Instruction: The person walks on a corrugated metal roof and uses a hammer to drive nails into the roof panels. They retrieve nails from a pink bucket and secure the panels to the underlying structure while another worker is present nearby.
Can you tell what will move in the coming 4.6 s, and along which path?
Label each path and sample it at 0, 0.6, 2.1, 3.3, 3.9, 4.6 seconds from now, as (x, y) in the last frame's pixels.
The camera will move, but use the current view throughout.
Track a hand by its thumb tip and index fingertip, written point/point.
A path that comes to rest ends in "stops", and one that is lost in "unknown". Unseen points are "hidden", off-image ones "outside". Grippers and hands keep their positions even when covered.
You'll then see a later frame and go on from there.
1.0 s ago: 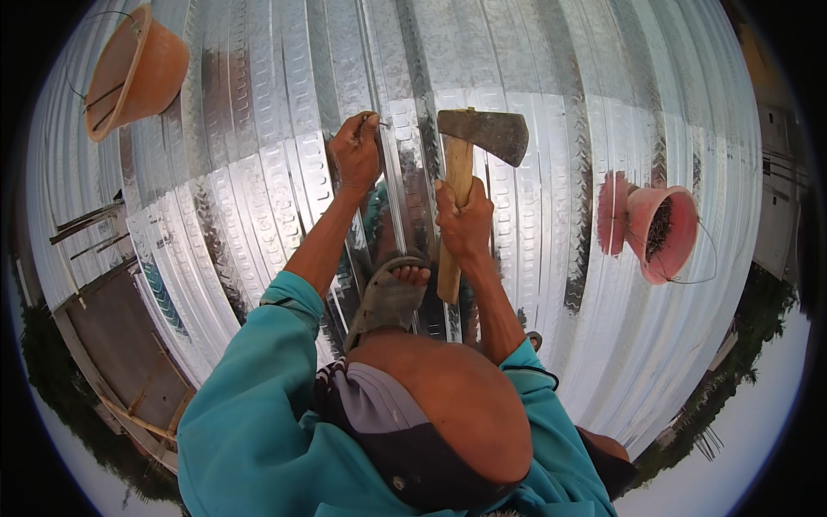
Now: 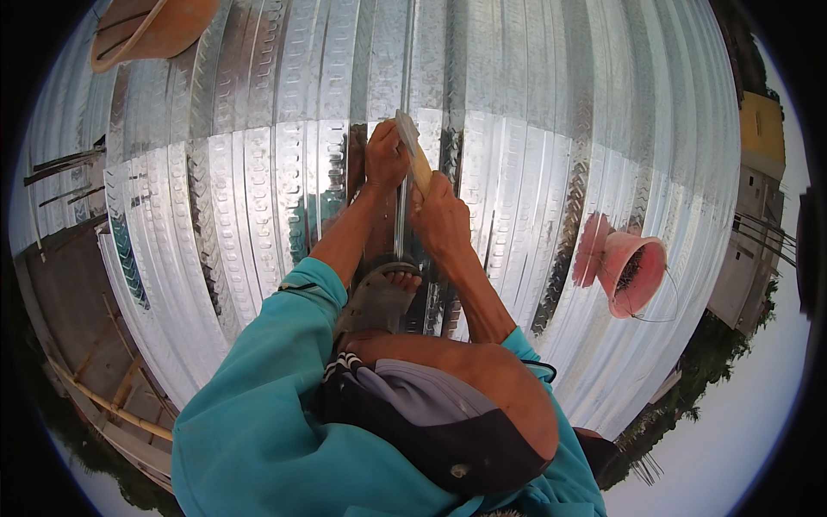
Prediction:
wooden-handled hatchet: (417, 160) (423, 154) (435, 150) (492, 187) (496, 192) (469, 204)
left hand: (404, 136)/(409, 126) (407, 143)/(408, 132) (409, 130)/(410, 119) (417, 28)/(415, 27) outside (660, 226)/(660, 213)
right hand: (414, 191)/(433, 174) (418, 191)/(437, 182) (420, 179)/(444, 170) (474, 187)/(473, 196) (478, 191)/(474, 198) (461, 203)/(461, 204)

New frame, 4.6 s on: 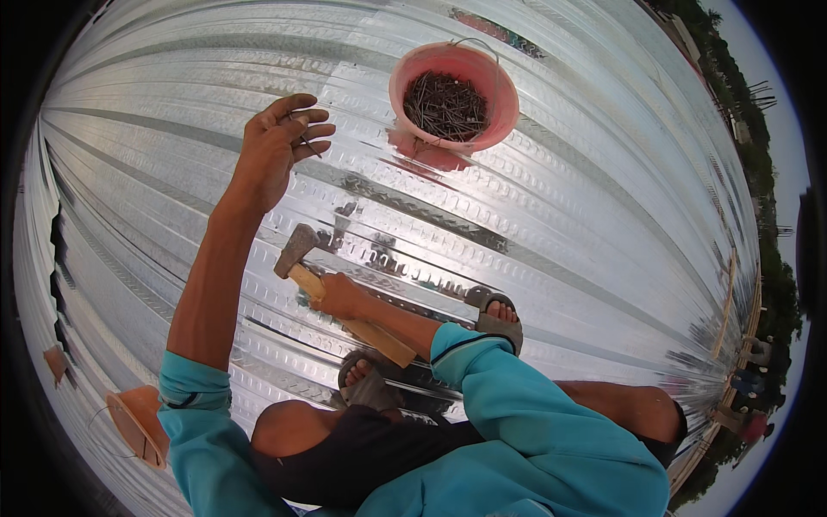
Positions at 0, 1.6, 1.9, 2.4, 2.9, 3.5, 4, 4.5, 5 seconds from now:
wooden-handled hatchet: (320, 290) (331, 282) (330, 279) (296, 309) (215, 312) (243, 320) (257, 330) (233, 319) (232, 316)
metal nail: hidden (338, 132) (281, 232) (245, 318) stops
left hand: (307, 118)/(313, 99) (332, 152)/(340, 136) (215, 324)/(212, 312) (241, 318)/(241, 313) (251, 315)/(248, 314) (253, 312)/(250, 312) (253, 314)/(249, 312) (253, 315)/(247, 314) (271, 325)/(278, 331)
right hand: (310, 304)/(324, 292) (322, 297)/(336, 288) (322, 298)/(335, 285) (303, 329)/(305, 309) (241, 346)/(227, 310) (260, 344)/(246, 311) (271, 339)/(261, 314) (248, 338)/(243, 310) (250, 341)/(243, 311)

